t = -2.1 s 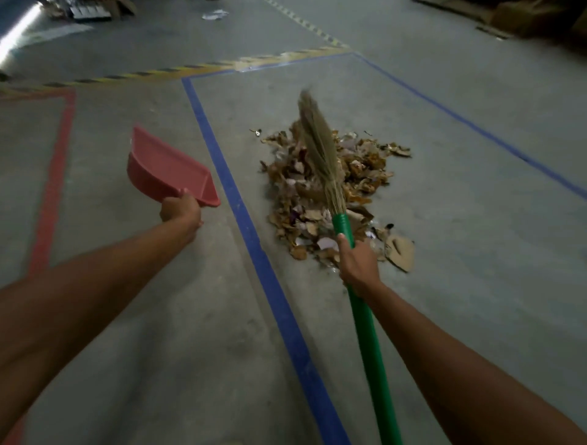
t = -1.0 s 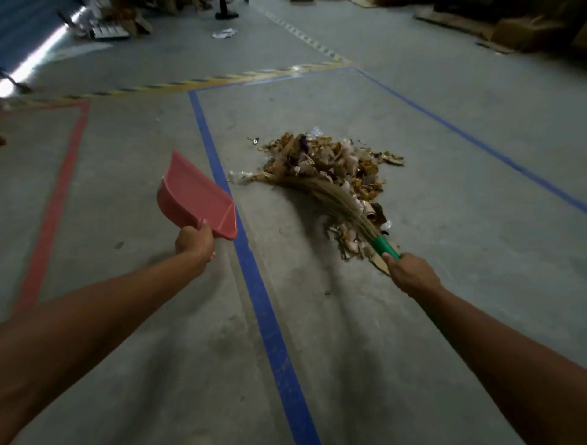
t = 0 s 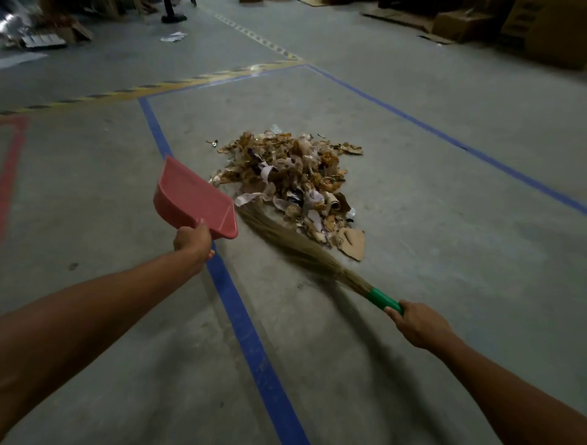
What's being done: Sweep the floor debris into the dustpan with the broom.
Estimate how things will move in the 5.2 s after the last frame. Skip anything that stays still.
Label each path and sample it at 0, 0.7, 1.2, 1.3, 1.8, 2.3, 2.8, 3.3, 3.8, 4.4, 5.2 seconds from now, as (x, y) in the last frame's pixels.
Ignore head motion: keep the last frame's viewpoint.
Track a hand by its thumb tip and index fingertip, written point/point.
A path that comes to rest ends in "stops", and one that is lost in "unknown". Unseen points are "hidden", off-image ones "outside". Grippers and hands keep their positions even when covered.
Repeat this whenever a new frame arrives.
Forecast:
pink plastic dustpan: (194, 202) (240, 190) (246, 189) (245, 191) (232, 195) (220, 182) (237, 132) (288, 105) (345, 101) (326, 116) (285, 128)
grass broom with green handle: (376, 296) (374, 254) (368, 254) (368, 269) (322, 270) (294, 218) (315, 171) (398, 121) (440, 128) (405, 160) (389, 164)
bunch of cardboard and paper scraps: (292, 182) (309, 170) (310, 172) (310, 172) (295, 172) (277, 159) (278, 149) (278, 149) (278, 149) (278, 149) (314, 145)
left hand: (201, 220)/(204, 236) (244, 210)/(245, 231) (247, 210)/(247, 230) (246, 211)/(245, 230) (233, 213)/(234, 231) (225, 197)/(229, 217) (240, 147)/(245, 167) (290, 118)/(292, 132) (347, 113)/(346, 128) (325, 127)/(326, 137) (282, 141)/(284, 151)
right hand: (386, 306)/(396, 314) (378, 264)/(386, 280) (365, 264)/(356, 285) (361, 273)/(346, 295) (314, 275)/(296, 291) (292, 225)/(290, 246) (313, 179)/(317, 201) (396, 131)/(391, 150) (440, 135)/(440, 149) (413, 165)/(418, 177) (393, 169)/(400, 183)

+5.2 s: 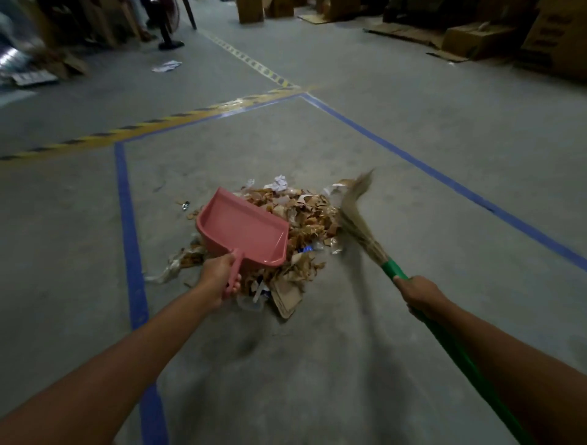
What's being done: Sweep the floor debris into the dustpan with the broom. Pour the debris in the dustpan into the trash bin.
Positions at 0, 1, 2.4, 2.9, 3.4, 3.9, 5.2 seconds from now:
pink plastic dustpan: (242, 231) (168, 336) (231, 287) (218, 280) (222, 281) (219, 286) outside
grass broom with green handle: (391, 267) (364, 277) (338, 278) (340, 269) (346, 252) (302, 288) outside
bunch of cardboard and paper scraps: (292, 234) (234, 247) (220, 242) (217, 238) (224, 236) (212, 240) outside
left hand: (238, 250)/(241, 264) (131, 325)/(128, 338) (214, 286)/(222, 291) (200, 278)/(208, 289) (206, 275)/(212, 290) (202, 284)/(209, 298) outside
right hand: (396, 277)/(406, 297) (363, 291)/(377, 309) (351, 286)/(372, 293) (350, 282)/(369, 294) (355, 267)/(371, 281) (311, 294)/(327, 302) outside

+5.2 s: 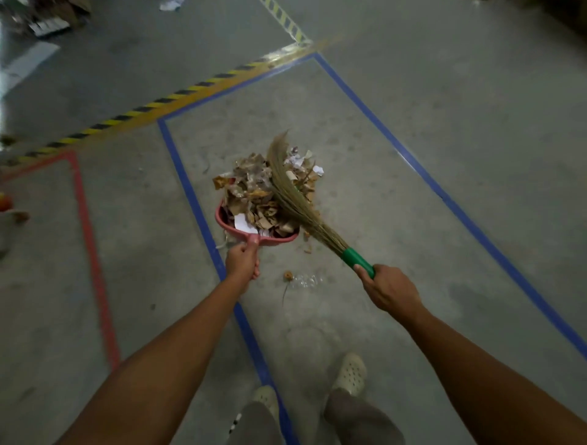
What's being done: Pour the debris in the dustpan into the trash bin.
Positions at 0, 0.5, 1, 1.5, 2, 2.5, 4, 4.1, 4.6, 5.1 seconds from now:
pink plastic dustpan: (259, 218) (236, 210) (260, 223) (447, 321) outside hidden outside outside outside outside
grass broom with green handle: (349, 256) (371, 288) (392, 371) outside hidden hidden outside outside outside hidden
bunch of cardboard and paper scraps: (257, 197) (255, 182) (299, 175) (420, 209) outside outside outside outside outside outside
left hand: (257, 235)/(258, 257) (232, 236)/(227, 268) (246, 257)/(236, 283) (408, 356)/(372, 373) outside unknown
right hand: (356, 265)/(372, 282) (379, 309)/(398, 331) (398, 406)/(416, 437) outside unknown

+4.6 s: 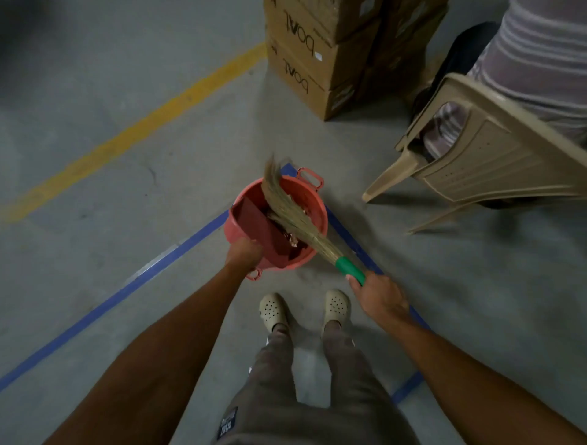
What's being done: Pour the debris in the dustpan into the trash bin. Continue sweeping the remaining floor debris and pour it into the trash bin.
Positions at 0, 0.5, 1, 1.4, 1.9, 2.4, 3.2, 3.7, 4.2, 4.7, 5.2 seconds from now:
pink plastic dustpan: (257, 233) (267, 242) (280, 367) outside outside outside outside outside outside outside outside
grass broom with green handle: (343, 264) (352, 246) (376, 308) outside outside outside outside outside outside outside outside
left hand: (259, 247)/(257, 248) (265, 256)/(258, 267) (293, 388)/(310, 421) outside outside outside outside outside outside outside outside
right hand: (350, 274)/(368, 285) (365, 257)/(380, 262) (397, 321)/(410, 319) outside/(358, 443) outside outside outside outside outside outside outside

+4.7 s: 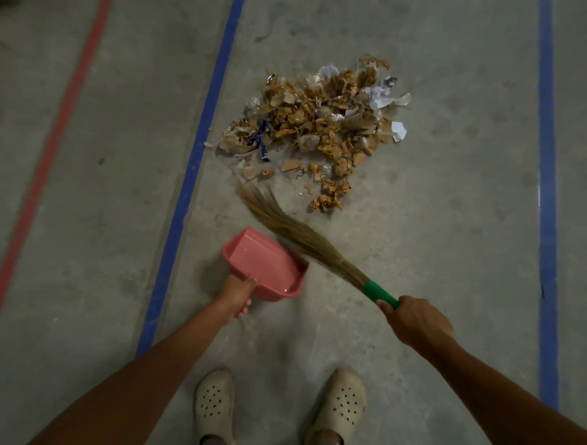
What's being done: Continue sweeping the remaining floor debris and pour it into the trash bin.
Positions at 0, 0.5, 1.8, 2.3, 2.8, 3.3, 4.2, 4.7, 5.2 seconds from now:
pink plastic dustpan: (266, 265) (280, 229) (272, 212) (234, 196) (225, 178) (217, 174) (245, 168) (250, 164) (262, 132)
grass broom with green handle: (371, 289) (371, 254) (347, 257) (373, 214) (324, 204) (358, 173) (320, 187) (320, 198) (340, 179)
bunch of crumpled brown paper and plastic scraps: (314, 128) (314, 131) (306, 147) (282, 152) (272, 154) (277, 164) (269, 177) (266, 180) (270, 175)
left hand: (253, 277)/(252, 290) (270, 246)/(269, 264) (260, 219)/(255, 230) (223, 205)/(218, 215) (215, 184)/(209, 197) (204, 184)/(196, 197) (236, 175)/(227, 188) (247, 188)/(241, 190) (248, 183)/(244, 179)
right hand: (379, 297)/(398, 313) (386, 277)/(398, 288) (356, 281)/(360, 274) (373, 228)/(391, 246) (326, 212)/(341, 218) (360, 185)/(375, 195) (323, 192)/(337, 197) (322, 206)/(335, 212) (340, 189)/(360, 204)

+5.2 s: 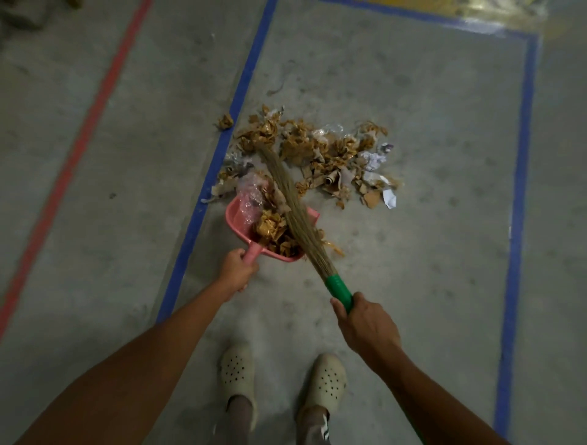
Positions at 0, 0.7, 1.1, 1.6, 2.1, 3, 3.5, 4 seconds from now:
pink plastic dustpan: (271, 221) (289, 201) (382, 188) (444, 366) hidden hidden hidden hidden
grass broom with green handle: (334, 282) (458, 400) outside hidden hidden hidden hidden hidden
bunch of crumpled brown paper and plastic scraps: (271, 218) (292, 197) (392, 183) (461, 407) hidden hidden hidden hidden
left hand: (255, 265)/(252, 263) (255, 306)/(250, 302) (296, 326)/(293, 306) outside outside unknown
right hand: (333, 295)/(348, 303) outside outside unknown

